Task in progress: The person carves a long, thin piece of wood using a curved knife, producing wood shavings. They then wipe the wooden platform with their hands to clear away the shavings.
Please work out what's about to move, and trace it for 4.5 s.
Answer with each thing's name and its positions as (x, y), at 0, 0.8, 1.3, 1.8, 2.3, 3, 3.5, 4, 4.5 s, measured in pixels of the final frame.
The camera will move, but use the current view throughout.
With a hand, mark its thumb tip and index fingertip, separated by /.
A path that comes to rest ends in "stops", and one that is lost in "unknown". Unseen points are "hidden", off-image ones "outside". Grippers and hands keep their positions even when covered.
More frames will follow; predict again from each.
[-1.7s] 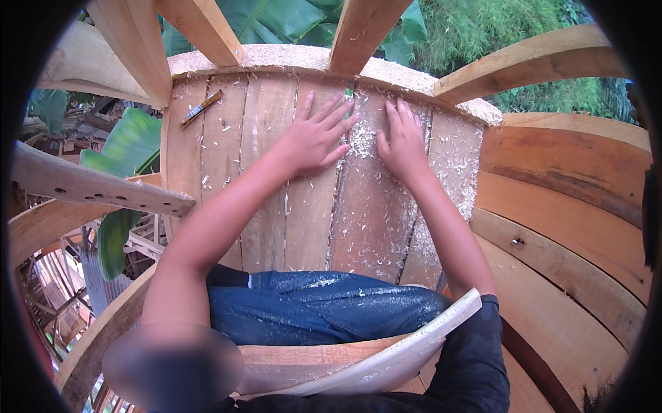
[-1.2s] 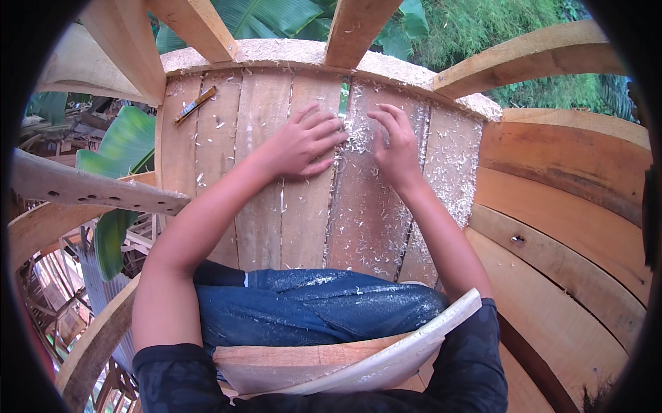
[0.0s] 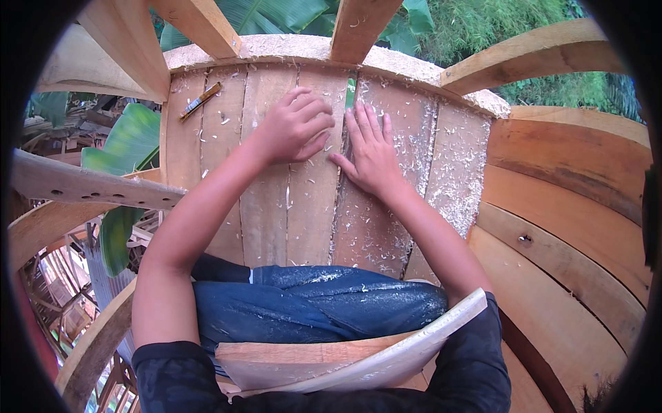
pale wood shavings: (352, 129) (366, 120) (377, 118) (402, 164) (408, 166) (404, 160) (404, 154) (396, 144) (367, 112)
left hand: (324, 139)/(336, 122) (364, 175)/(379, 148) (356, 169)/(377, 141) (326, 190)/(343, 154) (316, 193)/(334, 156) (319, 194)/(337, 158) (322, 195)/(340, 159) (324, 196)/(341, 158) (324, 188)/(339, 148)
right hand: (333, 150)/(353, 108) (378, 138)/(404, 102) (391, 145)/(418, 115) (434, 196)/(466, 175) (416, 179)/(444, 147) (445, 121)/(470, 111) (442, 115)/(473, 112) (386, 117)/(415, 96) (351, 123)/(372, 89)

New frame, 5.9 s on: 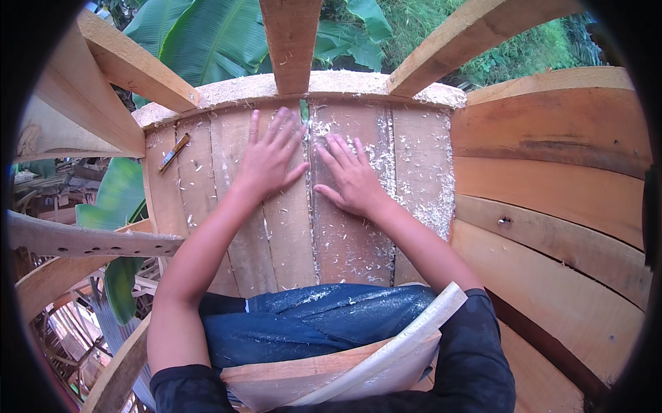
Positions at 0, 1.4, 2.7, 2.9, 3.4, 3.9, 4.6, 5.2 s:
pale wood shavings: (326, 131) (365, 145) (352, 158) (362, 157) (361, 155) (345, 134) (314, 124) (307, 125)
left hand: (306, 164)/(308, 128) (359, 175)/(367, 136) (346, 209)/(368, 182) (347, 181)/(363, 149) (359, 179)/(371, 141) (345, 148)/(343, 109) (289, 147)/(268, 110) (289, 148)/(276, 116)
right hand: (319, 181)/(328, 139) (399, 204)/(408, 175) (398, 201)/(405, 173) (397, 202)/(404, 174) (396, 200)/(402, 171) (398, 202)/(404, 172) (317, 154)/(334, 117) (312, 163)/(316, 129)

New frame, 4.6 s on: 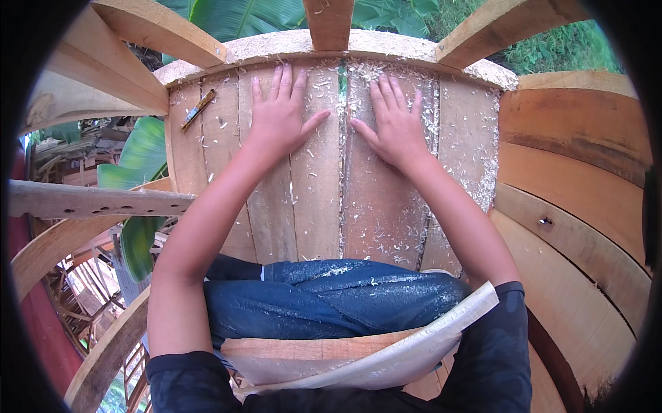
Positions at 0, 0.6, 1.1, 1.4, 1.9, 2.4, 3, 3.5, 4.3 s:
pale wood shavings: (352, 88) (345, 88) (355, 87) (374, 102) (393, 105) (370, 110) stops
left hand: (324, 109)/(302, 69) (322, 110)/(310, 76) (352, 107)/(357, 73) (362, 126)/(372, 98) (363, 147)/(380, 117) (313, 135)/(321, 96) (317, 132)/(326, 95) (320, 130)/(329, 94) unknown
right hand: (354, 120)/(375, 81) (347, 128)/(353, 92) (340, 130)/(357, 87) (437, 114)/(468, 94) (442, 83)/(455, 63) (451, 95)/(450, 86) (471, 72)/(478, 63) (472, 79)/(473, 59) (399, 62)/(398, 49)

